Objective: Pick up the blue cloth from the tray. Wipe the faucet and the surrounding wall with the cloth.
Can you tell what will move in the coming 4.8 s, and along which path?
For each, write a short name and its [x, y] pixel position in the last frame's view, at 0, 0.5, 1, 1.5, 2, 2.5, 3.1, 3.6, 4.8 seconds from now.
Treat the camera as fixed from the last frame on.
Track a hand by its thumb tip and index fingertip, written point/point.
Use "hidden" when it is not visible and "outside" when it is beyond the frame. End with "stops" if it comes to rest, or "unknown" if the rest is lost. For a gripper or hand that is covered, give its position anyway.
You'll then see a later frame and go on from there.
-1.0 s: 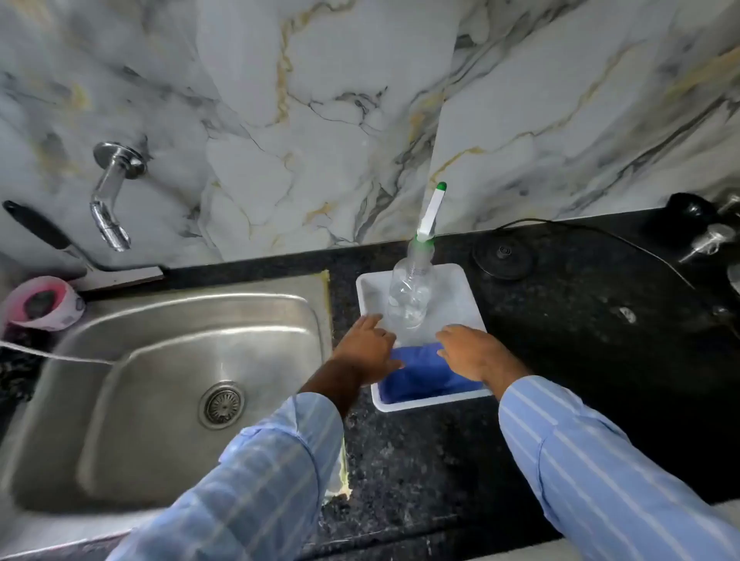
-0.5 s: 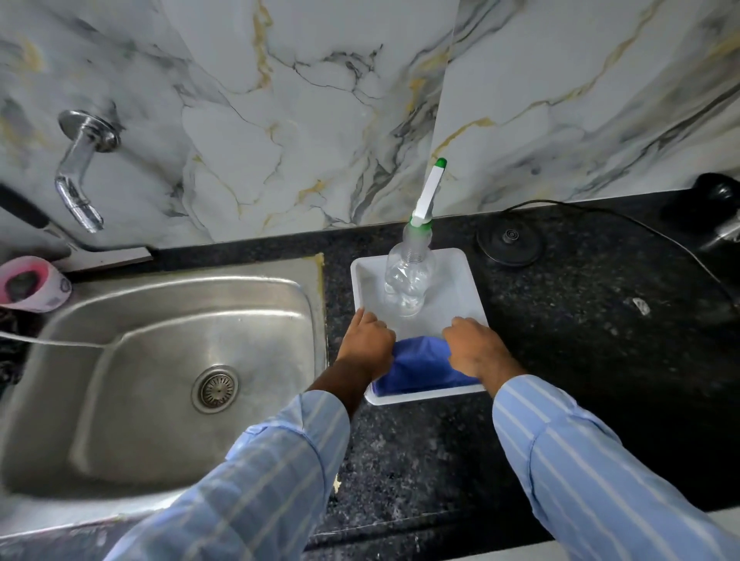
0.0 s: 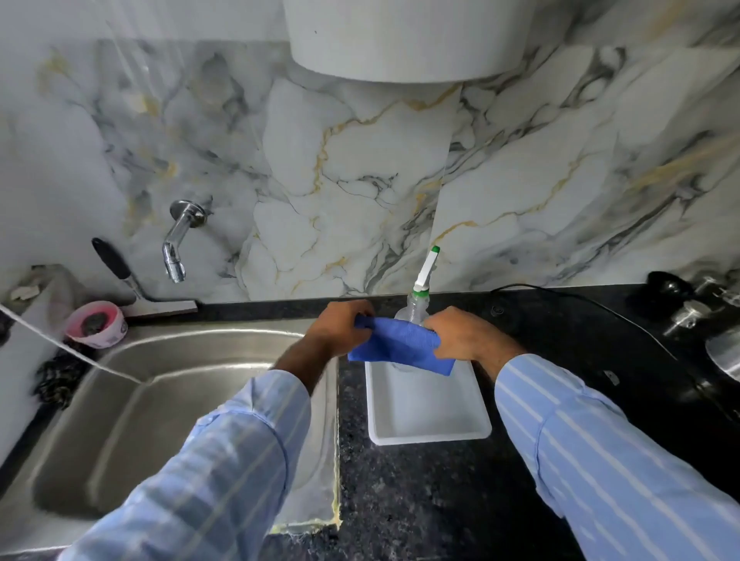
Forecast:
blue cloth: [400, 345] [288, 247] [176, 211] [199, 219] [187, 211] [205, 221] [184, 229] [182, 261] [184, 237]
left hand: [362, 329]/[370, 322] [242, 231]/[218, 218] [122, 200]/[133, 198] [202, 218]/[177, 228] [195, 211]/[200, 222] [206, 227]/[201, 232] [187, 228]/[194, 236] [195, 274]/[174, 252] [186, 236]/[180, 239]
right hand: [440, 346]/[440, 345] [343, 245]/[341, 244] [224, 210]/[231, 199] [216, 190]/[234, 181] [194, 133]/[177, 89] stops

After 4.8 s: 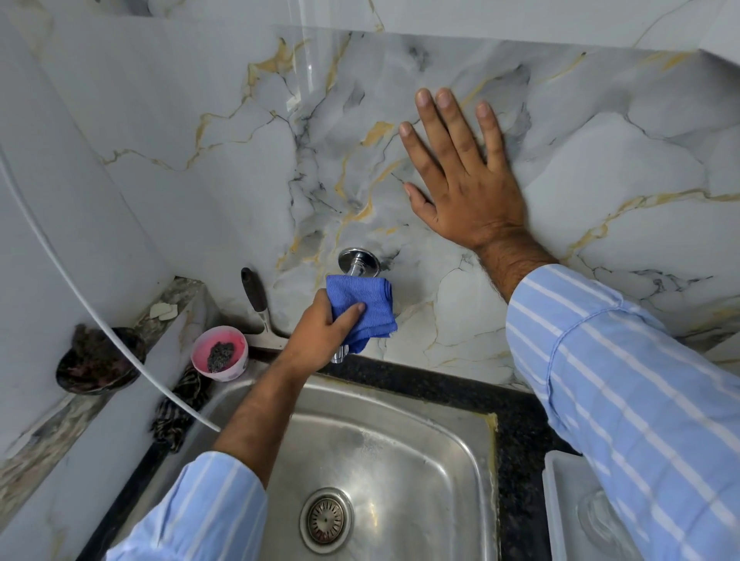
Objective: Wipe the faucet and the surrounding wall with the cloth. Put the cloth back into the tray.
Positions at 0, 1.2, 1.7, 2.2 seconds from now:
blue cloth: [361, 309] [331, 380] [401, 371] [535, 483]
left hand: [359, 304]/[348, 301] [332, 384]/[305, 321] [365, 399]/[350, 342] [494, 479]/[474, 450]
right hand: [415, 175]/[418, 114] [357, 301]/[368, 274] [405, 351]/[421, 354] [590, 450]/[574, 435]

